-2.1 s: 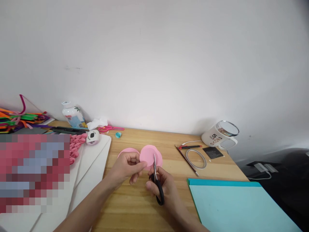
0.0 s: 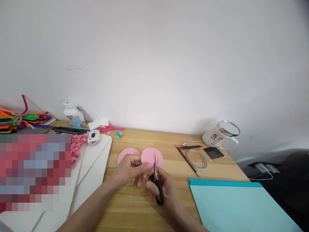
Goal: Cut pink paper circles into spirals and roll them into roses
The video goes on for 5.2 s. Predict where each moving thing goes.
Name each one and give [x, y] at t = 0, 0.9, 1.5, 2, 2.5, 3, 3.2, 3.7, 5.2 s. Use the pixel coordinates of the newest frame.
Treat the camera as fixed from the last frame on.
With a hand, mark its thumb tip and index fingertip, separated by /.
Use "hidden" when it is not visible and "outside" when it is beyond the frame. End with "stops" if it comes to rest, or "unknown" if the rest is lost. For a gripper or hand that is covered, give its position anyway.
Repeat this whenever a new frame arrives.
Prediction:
left hand: [153, 165]/[146, 175] [152, 167]/[147, 176] [150, 165]/[143, 175] [150, 163]/[141, 172] [149, 161]/[142, 171] [153, 167]/[145, 181] [153, 168]/[145, 181] [152, 164]/[144, 177] [151, 163]/[142, 174]

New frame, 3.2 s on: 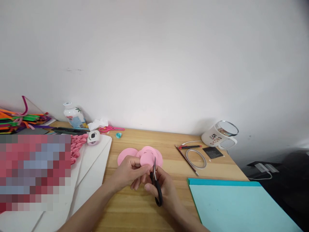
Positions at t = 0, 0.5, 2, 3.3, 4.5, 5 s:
left hand: [152, 168]/[145, 181] [151, 164]/[144, 177] [151, 163]/[142, 174] [152, 164]/[145, 178] [149, 160]/[141, 173] [152, 165]/[144, 179]

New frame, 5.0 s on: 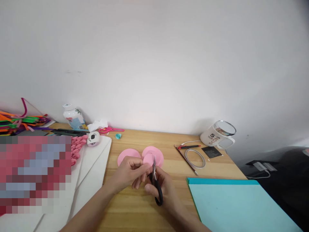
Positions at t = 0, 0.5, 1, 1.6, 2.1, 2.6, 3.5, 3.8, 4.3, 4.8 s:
black-handled scissors: [155, 180] [155, 181] [156, 181] [156, 179] [156, 179] [154, 181] [155, 181] [154, 181] [170, 169] [163, 169]
pink paper circle spiral: [150, 160] [150, 163] [149, 164] [150, 166] [150, 170] [150, 166] [152, 161] [152, 162] [155, 172] [152, 172]
small pink paper offcut: hidden hidden hidden hidden hidden hidden hidden hidden [147, 187] [143, 224]
left hand: [152, 165]/[144, 179] [151, 166]/[146, 178] [151, 168]/[143, 180] [151, 163]/[142, 176] [148, 158]/[142, 172] [153, 166]/[146, 178] [152, 161]/[144, 175] [152, 164]/[144, 177] [148, 189]/[143, 194] [145, 159]/[143, 158]
right hand: [146, 187]/[148, 179] [145, 189]/[148, 179] [145, 191]/[148, 179] [146, 188]/[151, 180] [144, 187]/[151, 182] [144, 190]/[148, 180] [144, 190]/[148, 182] [144, 190]/[148, 180] [158, 164]/[161, 167] [157, 167]/[160, 163]

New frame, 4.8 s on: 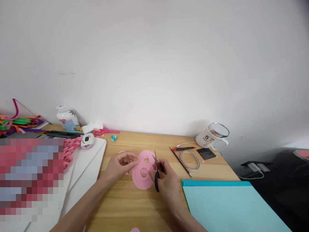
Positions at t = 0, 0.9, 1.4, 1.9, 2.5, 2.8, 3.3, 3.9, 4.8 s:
black-handled scissors: [157, 172] [161, 168] [164, 168] [156, 171] [156, 170] [154, 170] [157, 172] [155, 173] [150, 181]
pink paper circle spiral: [143, 176] [145, 165] [149, 163] [156, 157] stops
pink paper circle: [125, 159] [125, 159] [125, 159] [125, 159] [125, 162] [125, 162] [137, 166] [130, 152] [136, 155]
left hand: [139, 162]/[137, 161] [137, 162]/[142, 159] [139, 166]/[136, 159] [134, 163]/[130, 167] [130, 158]/[127, 158] [130, 157]/[125, 156] [130, 156]/[130, 158] [129, 152]/[127, 162] [142, 162]/[136, 177]
right hand: [151, 170]/[155, 166] [152, 165]/[155, 162] [155, 164]/[159, 155] [145, 170]/[147, 164] [146, 168]/[148, 166] [144, 169]/[145, 167] [144, 173]/[147, 165] [143, 173]/[146, 165] [139, 187]/[141, 179]

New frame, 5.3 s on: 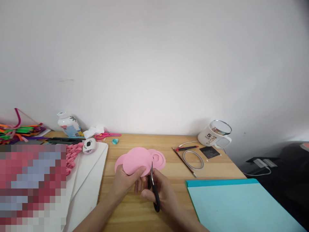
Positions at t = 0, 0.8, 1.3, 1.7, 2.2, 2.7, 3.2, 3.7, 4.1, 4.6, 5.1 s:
pink paper circle: [138, 162] [139, 162] [140, 163] [141, 162] [143, 162] [143, 161] [142, 160] [144, 162] stops
left hand: [147, 168]/[144, 182] [148, 170]/[146, 181] [150, 173]/[142, 186] [149, 171]/[142, 181] [149, 172]/[138, 187] [148, 171]/[141, 182] [148, 169]/[140, 182] [148, 170]/[139, 181] [148, 169]/[139, 180] stops
right hand: [142, 196]/[145, 186] [141, 188]/[146, 188] [142, 191]/[147, 183] [143, 189]/[147, 184] [142, 190]/[149, 182] [144, 187]/[150, 183] [142, 188]/[149, 183] [143, 187]/[150, 183] [144, 186]/[150, 181] stops

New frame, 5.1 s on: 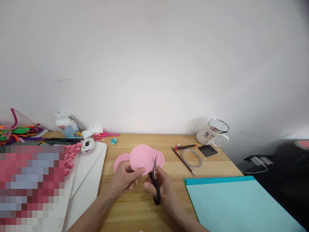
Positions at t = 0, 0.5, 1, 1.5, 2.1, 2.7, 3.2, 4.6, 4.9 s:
left hand: [147, 169]/[139, 178] [145, 167]/[139, 180] [145, 169]/[139, 181] [145, 169]/[138, 179] [145, 167]/[139, 180] [145, 167]/[137, 177] [143, 164]/[136, 175] [145, 169]/[137, 178] [145, 168]/[137, 175]
right hand: [142, 184]/[149, 179] [143, 183]/[149, 179] [141, 187]/[147, 178] [143, 182]/[149, 176] [142, 183]/[149, 175] [144, 181]/[150, 168] [142, 182]/[150, 169] [142, 183]/[150, 167] [143, 182]/[150, 167]

